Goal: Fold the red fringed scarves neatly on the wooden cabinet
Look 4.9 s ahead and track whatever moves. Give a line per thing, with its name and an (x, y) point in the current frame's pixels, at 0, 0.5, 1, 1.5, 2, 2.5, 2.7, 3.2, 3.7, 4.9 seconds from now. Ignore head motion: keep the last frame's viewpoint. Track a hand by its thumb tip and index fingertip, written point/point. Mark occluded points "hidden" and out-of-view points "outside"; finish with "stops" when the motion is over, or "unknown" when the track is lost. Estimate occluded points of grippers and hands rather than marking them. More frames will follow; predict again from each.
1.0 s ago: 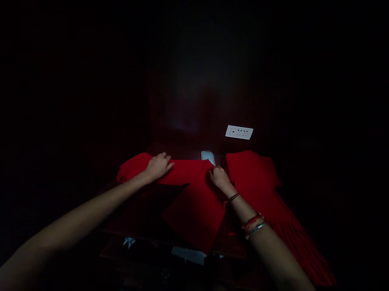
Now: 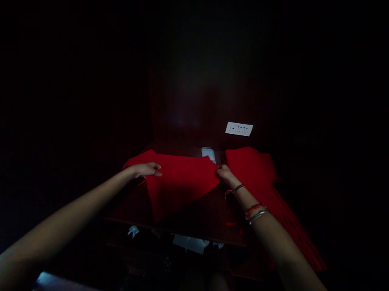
red fringed scarf: (179, 179) (189, 182) (186, 179) (191, 179) (195, 179) (190, 188) (190, 188) (189, 190) (190, 184) (193, 197)
left hand: (164, 179)/(164, 178) (160, 175)/(158, 163) (124, 147)/(130, 146) (141, 172)/(143, 176) unknown
right hand: (217, 173)/(216, 171) (190, 187)/(192, 176) (186, 180)/(188, 173) (161, 174)/(157, 166) (160, 175)/(155, 174) (182, 159)/(182, 158) (171, 175)/(168, 169) (174, 182)/(168, 183) (179, 196)/(174, 186) (194, 184)/(192, 185)

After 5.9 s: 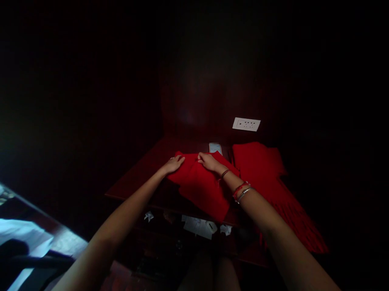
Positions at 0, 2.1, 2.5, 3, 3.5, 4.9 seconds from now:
red fringed scarf: (201, 181) (201, 175) (208, 182) (216, 184) (212, 182) (219, 184)
left hand: (184, 158)/(184, 158) (178, 163)/(178, 162) (193, 182)/(189, 172) (188, 184)/(189, 171) (192, 170)/(191, 164) (196, 155)/(196, 154)
right hand: (199, 161)/(198, 161) (209, 183)/(209, 182) (232, 178)/(233, 175) (266, 185)/(263, 181) (234, 184)/(237, 178) (228, 176)/(225, 173)

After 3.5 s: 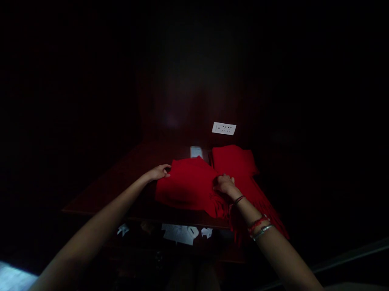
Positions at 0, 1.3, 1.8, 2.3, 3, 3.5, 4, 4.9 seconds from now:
red fringed scarf: (193, 186) (199, 188) (189, 190) (189, 195) (191, 194) (191, 190) (187, 191) (184, 190)
left hand: (172, 175)/(172, 169) (177, 159)/(176, 158) (154, 174)/(159, 168) (173, 159)/(170, 163) (183, 159)/(181, 162) unknown
right hand: (214, 186)/(217, 180) (207, 179)/(205, 176) (205, 193)/(205, 181) (205, 170)/(209, 168) (203, 166)/(207, 158) (207, 163)/(209, 155) (185, 178)/(186, 166) (202, 195)/(201, 179)

